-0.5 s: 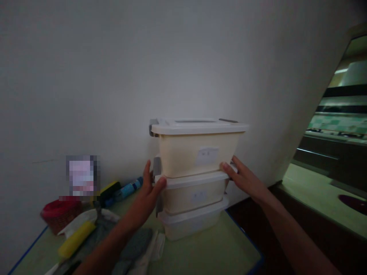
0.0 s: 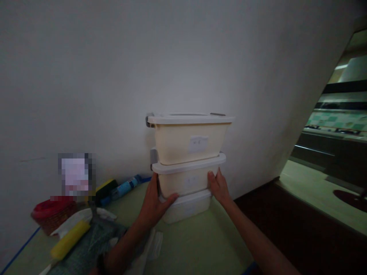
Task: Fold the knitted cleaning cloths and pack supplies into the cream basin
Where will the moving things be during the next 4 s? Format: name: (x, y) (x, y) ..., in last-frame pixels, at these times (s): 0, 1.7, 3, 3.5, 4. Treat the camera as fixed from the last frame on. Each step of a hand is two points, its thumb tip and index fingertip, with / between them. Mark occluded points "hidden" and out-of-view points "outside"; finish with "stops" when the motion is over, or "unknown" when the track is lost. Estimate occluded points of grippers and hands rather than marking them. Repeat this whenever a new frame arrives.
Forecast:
cream plastic basin: (190, 141) (187, 130) (172, 125) hidden hidden
white lid with grey handle: (190, 118) (188, 114) (173, 105) (140, 142) (114, 174)
cream lidded storage box: (188, 175) (186, 154) (182, 153) stops
cream lidded storage box: (187, 206) (184, 177) (174, 175) stops
right hand: (209, 171)/(207, 167) (211, 143)/(211, 140) (212, 111)/(202, 107) (198, 131)/(188, 119) (152, 155)/(148, 152)

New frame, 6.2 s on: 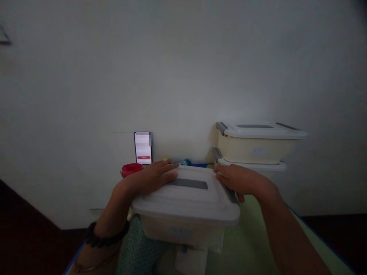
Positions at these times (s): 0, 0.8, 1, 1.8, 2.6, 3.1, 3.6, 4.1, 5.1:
white lid with grey handle: (185, 191) (182, 189) (182, 189) (182, 189) (182, 189) (182, 189) (184, 193) (185, 196) (187, 142)
left hand: (173, 171)/(175, 163) (177, 175)/(179, 168) (177, 175)/(179, 168) (177, 175)/(179, 168) (175, 177)/(178, 169) (172, 179)/(178, 173) (172, 174)/(176, 169) (172, 173)/(175, 167) (181, 162)/(178, 148)
right hand: (219, 176)/(218, 180) (221, 178)/(213, 178) (219, 178)/(213, 179) (221, 185)/(209, 172) unknown

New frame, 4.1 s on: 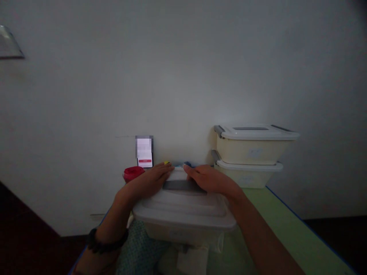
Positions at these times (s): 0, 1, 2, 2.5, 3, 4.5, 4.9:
white lid with grey handle: (183, 196) (184, 144) (191, 140) (216, 137) (256, 151) (265, 219) (269, 218)
left hand: (170, 174)/(174, 168) (178, 162)/(176, 149) (181, 160)/(172, 168) (196, 188)/(200, 165) (189, 185)/(194, 176) unknown
right hand: (182, 167)/(189, 187) (195, 150)/(194, 156) (202, 141)/(197, 160) (215, 138)/(199, 148) (255, 142)/(264, 166) (244, 218)/(242, 196) (248, 217)/(246, 193)

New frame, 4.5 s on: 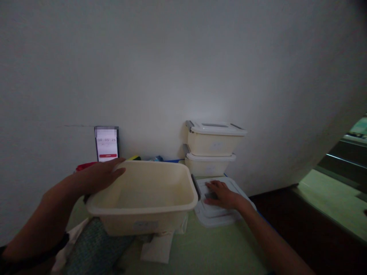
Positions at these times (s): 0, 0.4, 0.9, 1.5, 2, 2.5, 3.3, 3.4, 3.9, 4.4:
cream plastic basin: hidden hidden (149, 182) (191, 173) (218, 179) (220, 185) (227, 184) stops
white lid with grey handle: (220, 200) (223, 199) (233, 211) stops
grey-green knitted cloth: (97, 248) (97, 248) (97, 248) (97, 248) (97, 248) (97, 248) (97, 248) (104, 247) (111, 219) (134, 206)
grey-green knitted cloth: hidden hidden (154, 220) (154, 220) (154, 220) (154, 220) (154, 220) (154, 220) (160, 206) (180, 195)
right hand: (205, 202)/(206, 185) (209, 200)/(209, 182) (200, 164)/(192, 173) (225, 158)/(223, 166) (249, 169)/(242, 173) (250, 168)/(241, 169) (180, 187)/(174, 187) (160, 204)/(155, 203) (165, 198)/(161, 196) (152, 219)/(149, 197)

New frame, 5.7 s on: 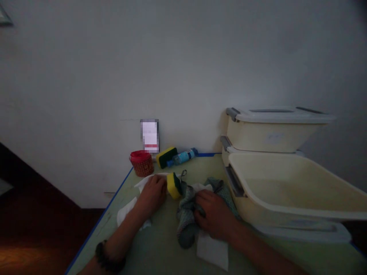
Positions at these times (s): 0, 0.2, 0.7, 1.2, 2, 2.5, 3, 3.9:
grey-green knitted cloth: (188, 215) (189, 205) (190, 199) (189, 196) (190, 197) (184, 190) (193, 193) (165, 179)
yellow sponge: (174, 185) (176, 184) (168, 158) (181, 170) stops
white rubber glove: (150, 181) (155, 179) (161, 171) (169, 205) (164, 211) stops
cream rubber glove: (213, 251) (213, 251) (213, 251) (213, 251) (213, 251) (213, 251) (213, 251) (196, 200)
left hand: (165, 187)/(168, 184) (167, 191)/(170, 185) (155, 168)/(157, 171) (170, 191)/(174, 186) (184, 196)/(185, 185) (169, 176)/(168, 173) (184, 200)/(186, 189) (150, 168)/(148, 161)
right hand: (197, 209)/(193, 208) (200, 202)/(189, 196) (195, 199)/(190, 182) (194, 203)/(191, 184) (196, 199)/(195, 185) (193, 200)/(200, 179) (202, 187)/(202, 183) (208, 198)/(204, 193)

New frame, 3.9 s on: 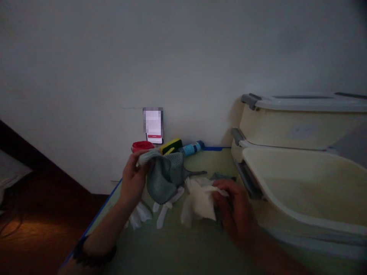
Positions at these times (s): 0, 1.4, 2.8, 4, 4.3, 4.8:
grey-green knitted cloth: (166, 176) (162, 155) (178, 173) (192, 175) (196, 182) (184, 176)
cream rubber glove: (202, 200) (190, 226) stops
cream rubber glove: (191, 200) (201, 191) (205, 171) (217, 169) stops
left hand: (152, 161)/(149, 153) (154, 161)/(152, 153) (163, 179)/(174, 180) (172, 174)/(176, 168) (181, 180)/(179, 179) (159, 163)/(160, 161)
right hand: (215, 197)/(211, 191) (215, 204)/(207, 195) (214, 191)/(212, 180) (203, 204)/(204, 184) (202, 204)/(206, 178) (213, 202)/(207, 194)

